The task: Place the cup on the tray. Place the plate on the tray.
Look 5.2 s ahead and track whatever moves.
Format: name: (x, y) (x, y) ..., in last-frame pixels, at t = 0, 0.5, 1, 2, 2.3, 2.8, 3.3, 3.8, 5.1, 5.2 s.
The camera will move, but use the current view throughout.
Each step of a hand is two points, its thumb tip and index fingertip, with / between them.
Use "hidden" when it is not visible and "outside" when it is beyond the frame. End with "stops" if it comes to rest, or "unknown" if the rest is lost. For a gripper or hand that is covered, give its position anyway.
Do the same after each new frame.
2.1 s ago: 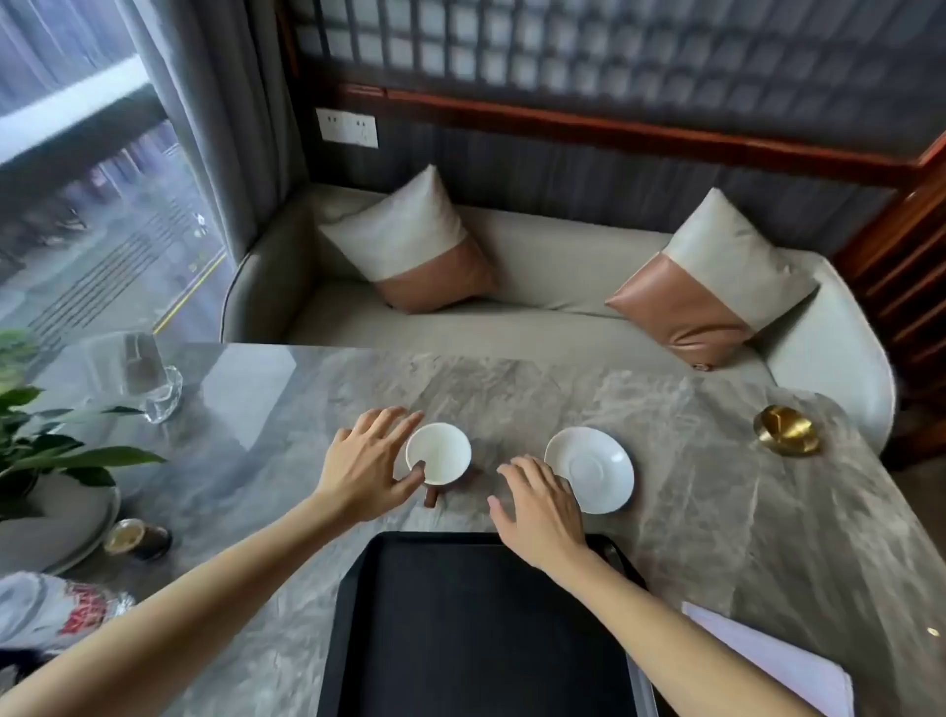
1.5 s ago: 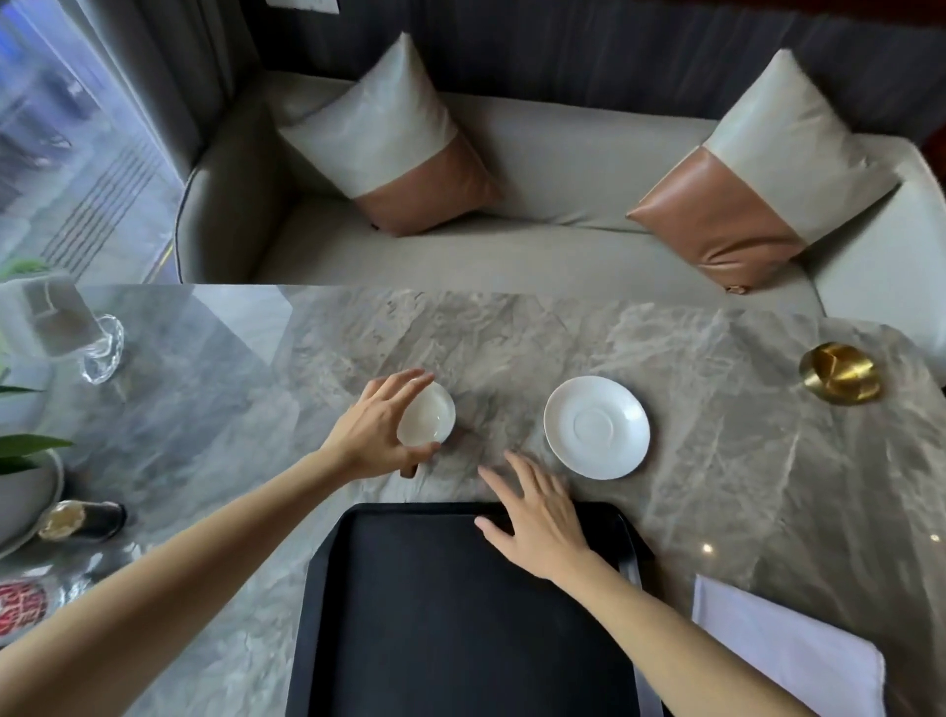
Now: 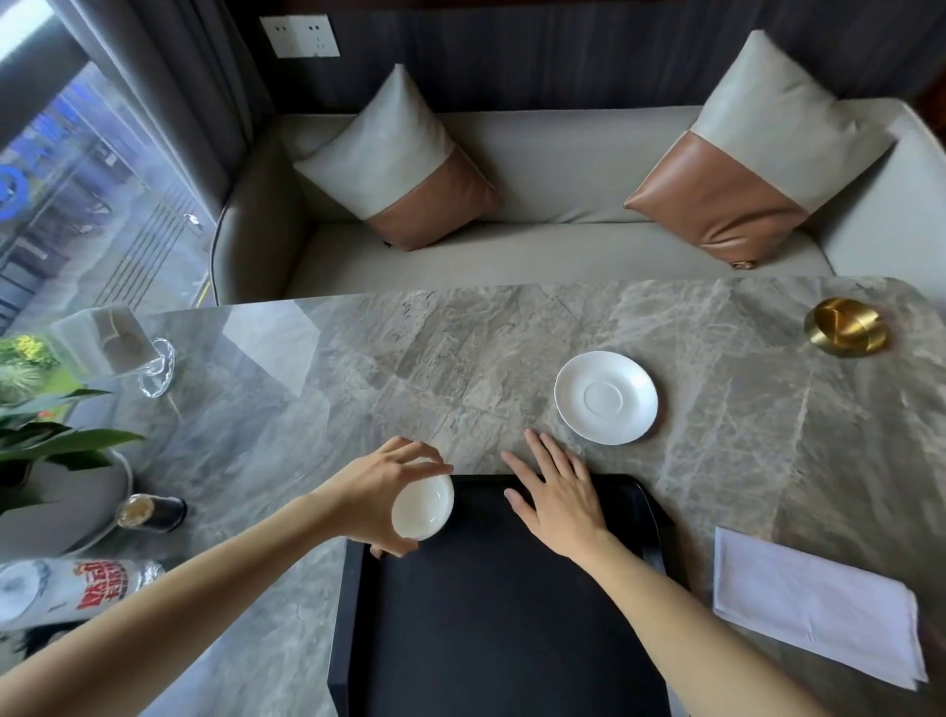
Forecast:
white cup with brown handle: (421, 504) (405, 510) (408, 518) stops
white saucer plate: (606, 398) (606, 398) (606, 398) (605, 398) (605, 398) (601, 410) (603, 464) (584, 523) (598, 549) (598, 549)
left hand: (414, 549)/(456, 467) (400, 552)/(445, 471) (417, 511)/(444, 451) (571, 391)/(554, 360) (564, 399)/(567, 357) (552, 409)/(569, 359) (549, 461)/(571, 405) (532, 517)/(559, 457) (582, 557)/(593, 496) (600, 567)/(613, 505)
right hand: (512, 489)/(513, 451) (513, 489)/(514, 450) (512, 483)/(510, 442) (642, 408)/(654, 372) (655, 416)/(641, 381) (656, 426)/(639, 391) (662, 488)/(642, 445) (649, 554)/(639, 515) (725, 629)/(741, 584) (745, 644)/(756, 594)

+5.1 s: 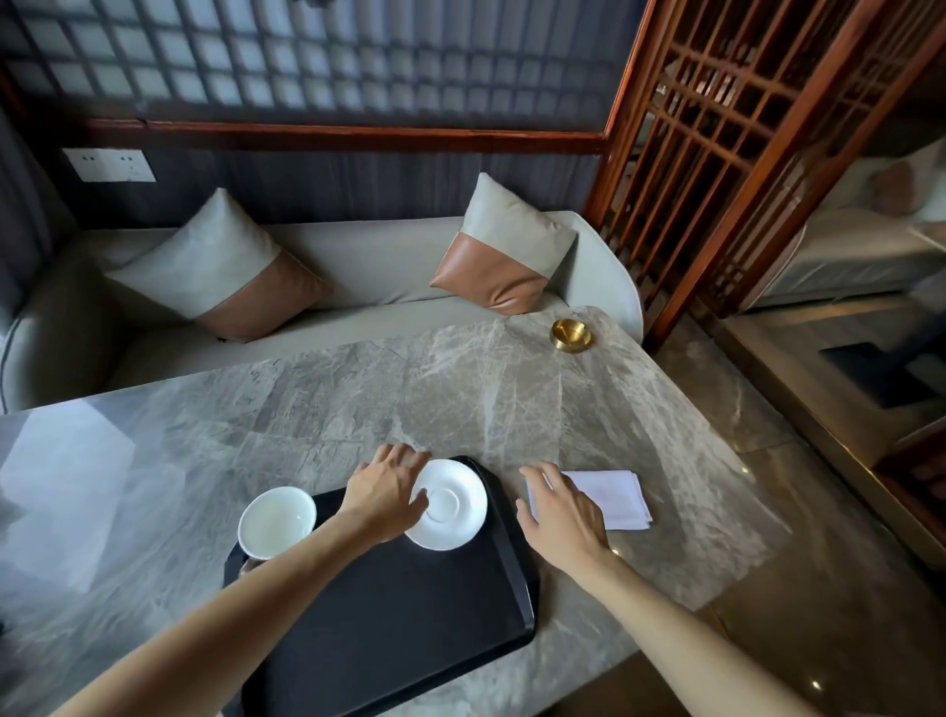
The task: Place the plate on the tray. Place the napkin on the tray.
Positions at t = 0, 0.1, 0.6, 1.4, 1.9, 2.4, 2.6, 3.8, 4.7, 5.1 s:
folded white napkin: (599, 498) (599, 498) (599, 498) (592, 502) (586, 495) (585, 495) (575, 497) (437, 605) (399, 645) (399, 645)
left hand: (427, 492)/(428, 451) (439, 492)/(441, 451) (510, 494)/(504, 463) (544, 506)/(556, 471) (529, 490)/(553, 463) (532, 497)/(542, 472) (521, 498)/(529, 471) (368, 606)/(392, 569) (321, 661)/(353, 621) (308, 662)/(325, 628)
right hand: (522, 502)/(526, 475) (534, 507)/(535, 478) (601, 504)/(597, 479) (626, 496)/(601, 466) (627, 484)/(592, 457) (623, 477)/(597, 463) (613, 477)/(588, 463) (497, 566)/(470, 549) (471, 604)/(446, 586) (473, 600)/(453, 579)

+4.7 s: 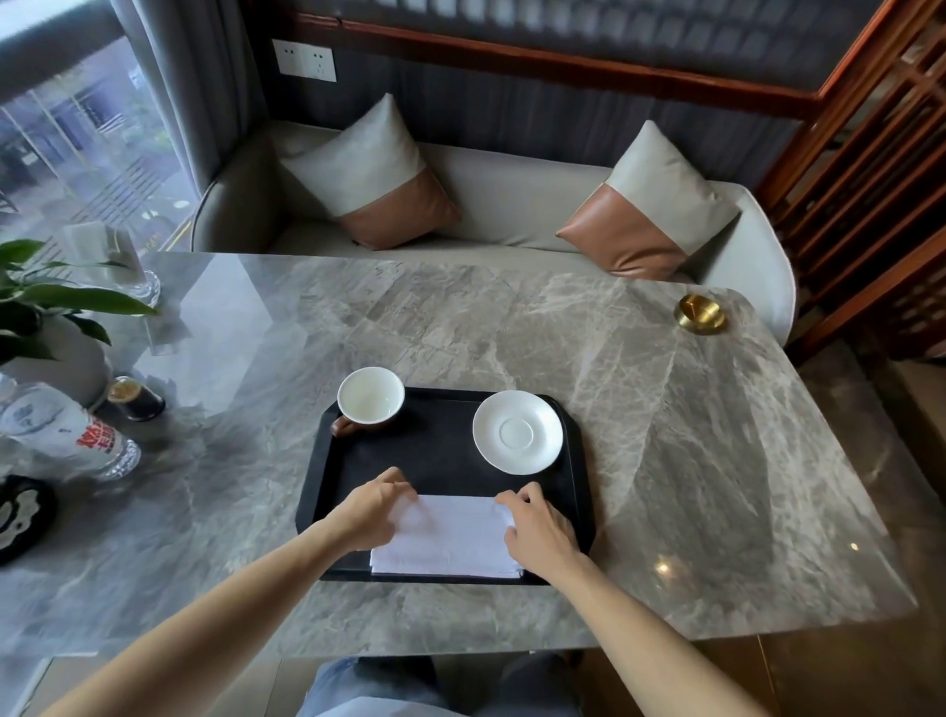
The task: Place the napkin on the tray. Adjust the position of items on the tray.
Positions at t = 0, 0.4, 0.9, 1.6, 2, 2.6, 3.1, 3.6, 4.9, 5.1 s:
white cup with brown handle: (371, 398) (371, 398) (371, 398) (373, 398) (379, 400) (400, 409) stops
left hand: (380, 521)/(414, 501) (370, 517)/(389, 497) (324, 397)/(330, 397) (348, 370)/(365, 366) (351, 368)/(365, 371) (367, 385)/(404, 380) (366, 387)/(405, 382) (384, 375)/(409, 361) (485, 455)/(475, 412) (475, 456)/(466, 409)
right hand: (523, 528)/(503, 504) (526, 526)/(511, 500) (441, 469)/(436, 449) (350, 468)/(349, 432) (348, 446)/(362, 445) (386, 456)/(393, 454) (386, 462)/(396, 460) (444, 418)/(458, 399) (556, 427)/(541, 400) (552, 426)/(533, 400)

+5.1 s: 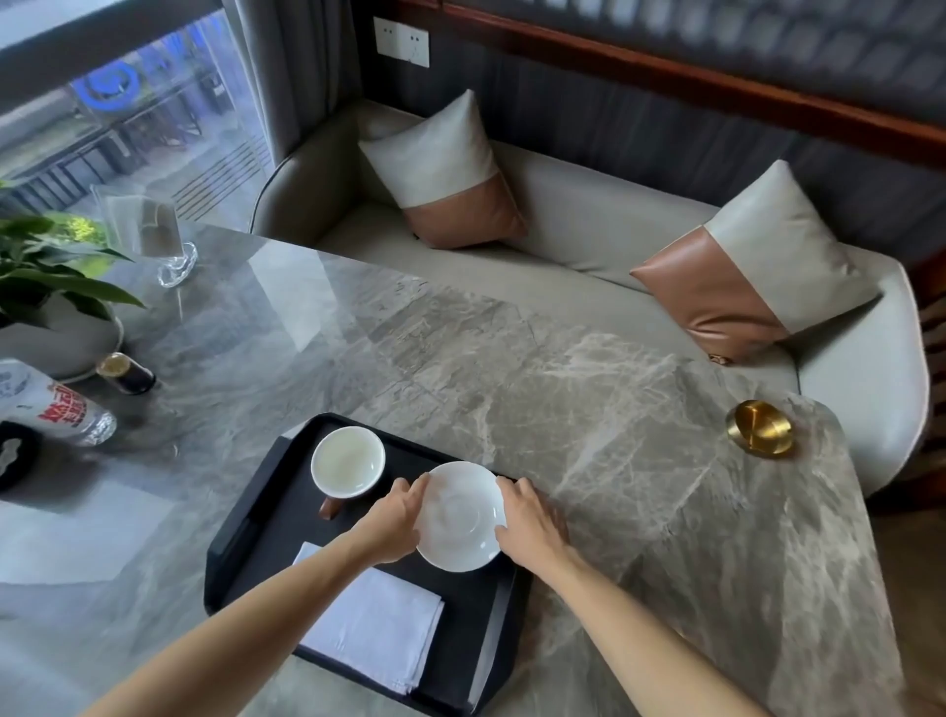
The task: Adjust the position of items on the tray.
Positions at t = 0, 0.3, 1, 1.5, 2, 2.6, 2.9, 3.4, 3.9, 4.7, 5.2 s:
white saucer plate: (460, 516) (449, 516) (443, 516) stops
folded white napkin: (374, 621) (374, 621) (374, 621) (374, 621) (367, 606) (359, 606) (355, 608) stops
left hand: (410, 533)/(423, 473) (397, 532)/(411, 474) (395, 535)/(403, 478) (352, 563)/(368, 526) (283, 606)/(311, 577) (258, 613)/(304, 585) (281, 598)/(314, 559) (315, 543)/(306, 533) (331, 519)/(317, 519) (326, 517)/(313, 518) (306, 554)/(303, 535)
right hand: (508, 526)/(501, 485) (494, 527)/(487, 484) (479, 533)/(481, 482) (463, 572)/(479, 521) (422, 655)/(444, 610) (412, 670)/(432, 612) (408, 667)/(428, 605) (429, 608)/(437, 578) (429, 569)/(427, 562) (436, 573)/(432, 570) (430, 603)/(436, 581)

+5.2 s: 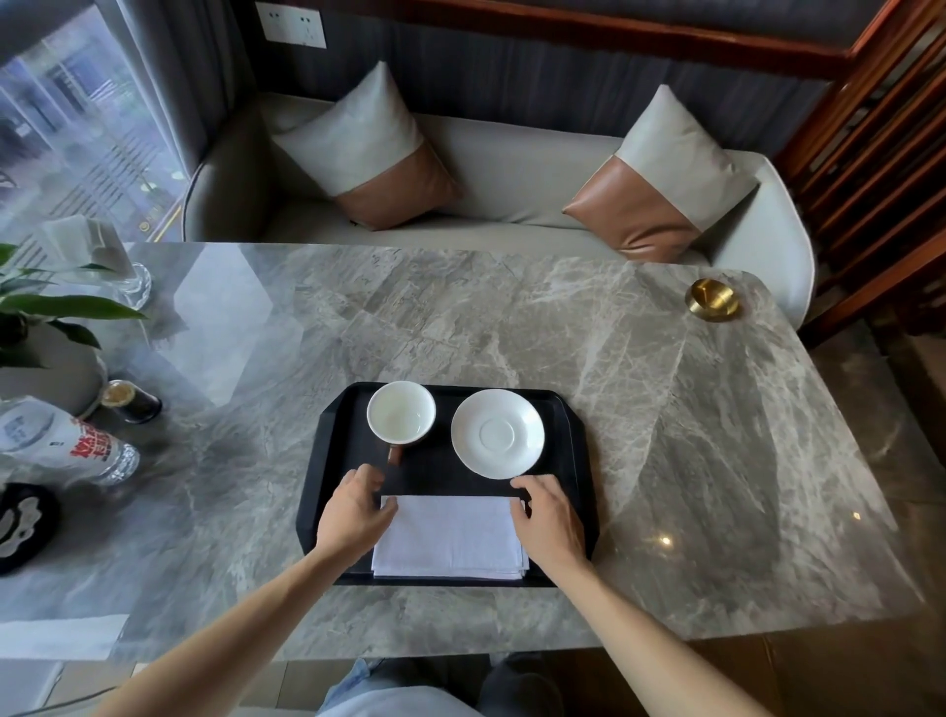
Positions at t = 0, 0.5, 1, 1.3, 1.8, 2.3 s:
left hand: (392, 501)/(383, 487) (377, 539)/(384, 517) (369, 541)/(386, 507) (371, 545)/(382, 509) (384, 510)/(378, 489) (399, 467)/(392, 459)
right hand: (516, 503)/(514, 485) (516, 545)/(518, 505) (513, 551)/(514, 502) (508, 554)/(514, 506) (511, 519)/(510, 494) (525, 489)/(508, 477)

